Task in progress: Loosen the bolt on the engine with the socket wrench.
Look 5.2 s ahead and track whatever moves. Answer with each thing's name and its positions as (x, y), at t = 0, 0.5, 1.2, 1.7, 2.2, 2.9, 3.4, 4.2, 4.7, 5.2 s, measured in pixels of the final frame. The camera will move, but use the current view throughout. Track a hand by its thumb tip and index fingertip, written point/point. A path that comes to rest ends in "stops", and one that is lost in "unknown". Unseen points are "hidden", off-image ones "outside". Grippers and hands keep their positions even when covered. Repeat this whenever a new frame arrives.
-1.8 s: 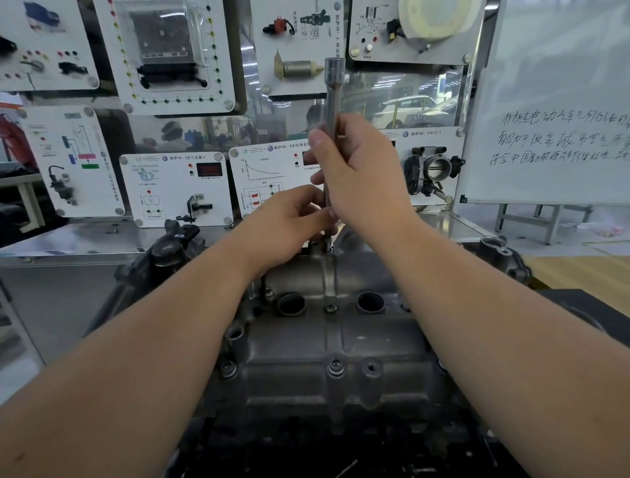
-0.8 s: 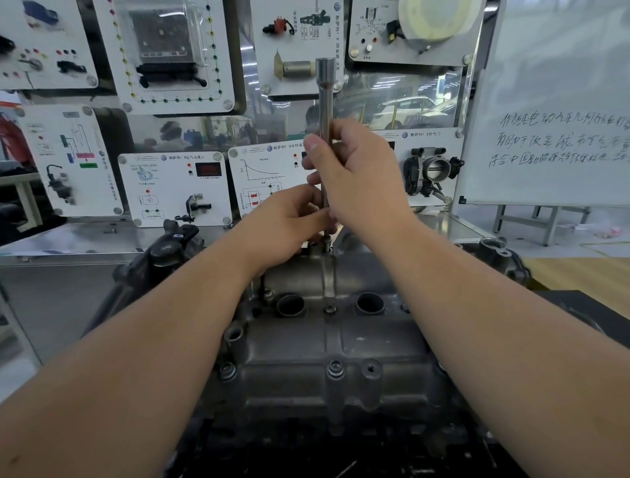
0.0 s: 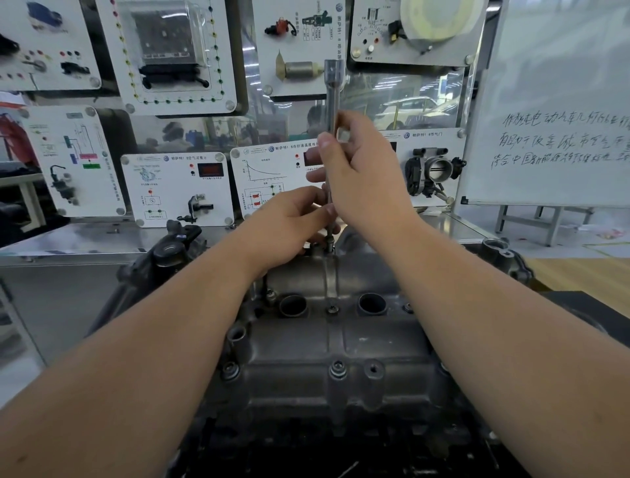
right hand: (321, 134)/(318, 126) (314, 137)/(318, 116) (316, 139)/(314, 151) (321, 133)/(317, 147) (316, 138)/(312, 152) (322, 135)/(315, 149) (323, 133)/(318, 155) (320, 135)/(322, 121) (324, 131)/(319, 149) (315, 139)/(311, 143)

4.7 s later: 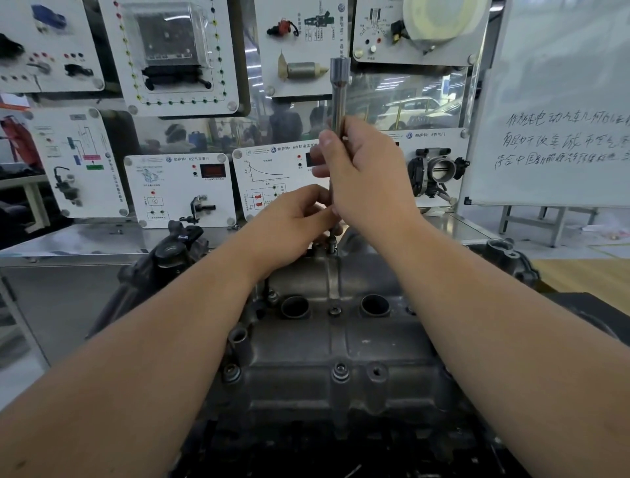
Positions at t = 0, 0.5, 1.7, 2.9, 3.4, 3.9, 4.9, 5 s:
right hand: (326, 130)/(322, 149) (317, 139)/(313, 143) (321, 135)/(311, 145) (315, 136)/(313, 150) (316, 134)/(317, 132) (315, 137)/(318, 127) (316, 135)/(320, 145) (323, 135)/(320, 149)

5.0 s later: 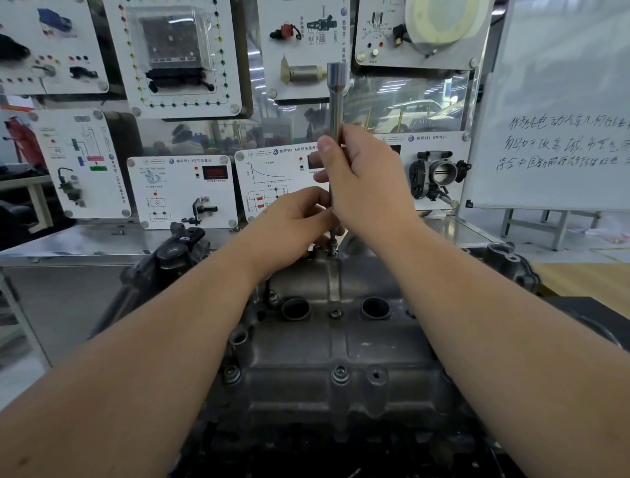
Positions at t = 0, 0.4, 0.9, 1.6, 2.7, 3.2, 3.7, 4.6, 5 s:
right hand: (324, 138)/(322, 152) (321, 138)/(320, 142) (326, 138)/(322, 142) (322, 137)/(316, 141) (323, 137)/(321, 147) (326, 136)/(320, 156) (324, 136)/(317, 152) (319, 143)/(319, 164) (315, 143)/(318, 139)

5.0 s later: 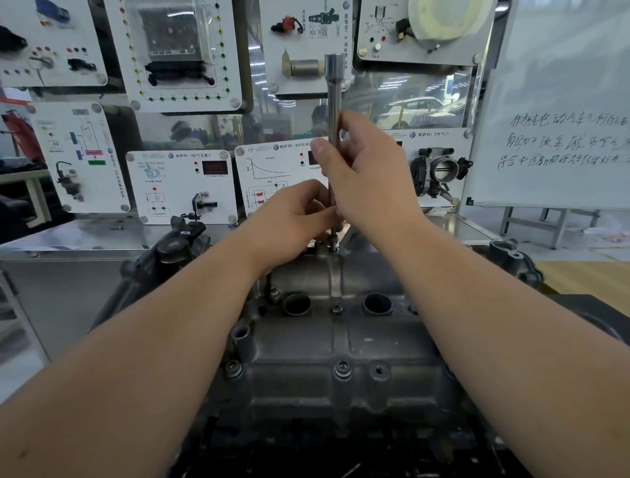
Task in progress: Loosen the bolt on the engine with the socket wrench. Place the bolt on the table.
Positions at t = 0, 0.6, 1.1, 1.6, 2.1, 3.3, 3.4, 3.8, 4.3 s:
steel socket wrench extension bar: (334, 143) (338, 143) (335, 142) (341, 130) (351, 116) hidden hidden hidden hidden
left hand: (338, 208)/(336, 209) (342, 220)/(339, 212) (340, 236)/(333, 222) (337, 245)/(340, 247) (347, 222)/(334, 236) unknown
right hand: (318, 136)/(321, 132) (324, 137)/(320, 151) (324, 143)/(325, 162) (329, 131)/(328, 145) (338, 111)/(338, 137) unknown

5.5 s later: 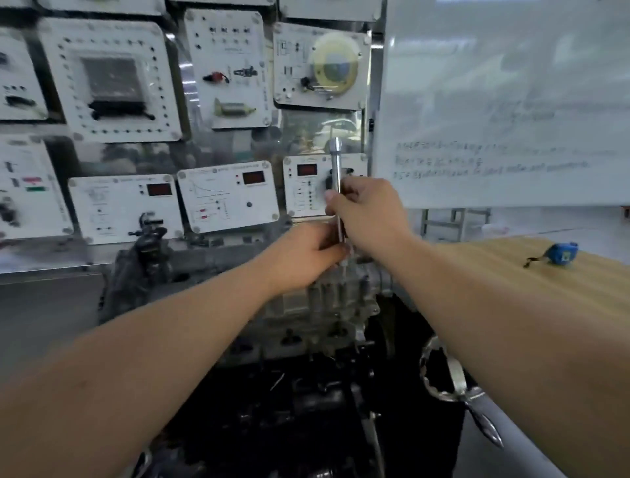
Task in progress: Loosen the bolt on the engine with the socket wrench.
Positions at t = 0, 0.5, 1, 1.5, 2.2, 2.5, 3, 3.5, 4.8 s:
steel socket wrench extension bar: (339, 202) (221, 176) (207, 192) (213, 185) (211, 192) stops
left hand: (343, 246)/(338, 254) (225, 206)/(226, 214) (212, 217)/(208, 228) (215, 216)/(213, 222) (216, 220)/(216, 227) stops
right hand: (328, 191)/(331, 210) (211, 165)/(213, 178) (199, 181)/(200, 191) (206, 182)/(205, 192) (204, 185)/(201, 187) (202, 183)/(207, 191) (197, 180)/(204, 192) (188, 141)/(187, 167) (198, 169)/(192, 167)

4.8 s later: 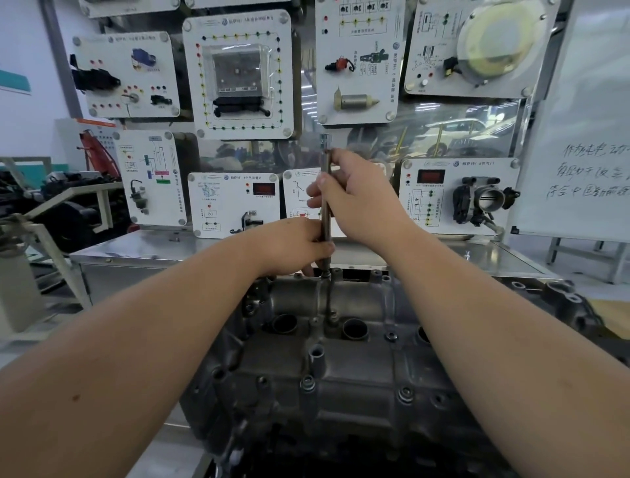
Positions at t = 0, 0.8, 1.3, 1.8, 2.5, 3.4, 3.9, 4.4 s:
right hand: (320, 173)/(312, 170) (312, 175)/(320, 172) (314, 176)/(317, 188) (317, 172)/(325, 182) (329, 172)/(322, 180) (325, 173)/(324, 187) (322, 174)/(321, 191) (319, 172)/(324, 193)

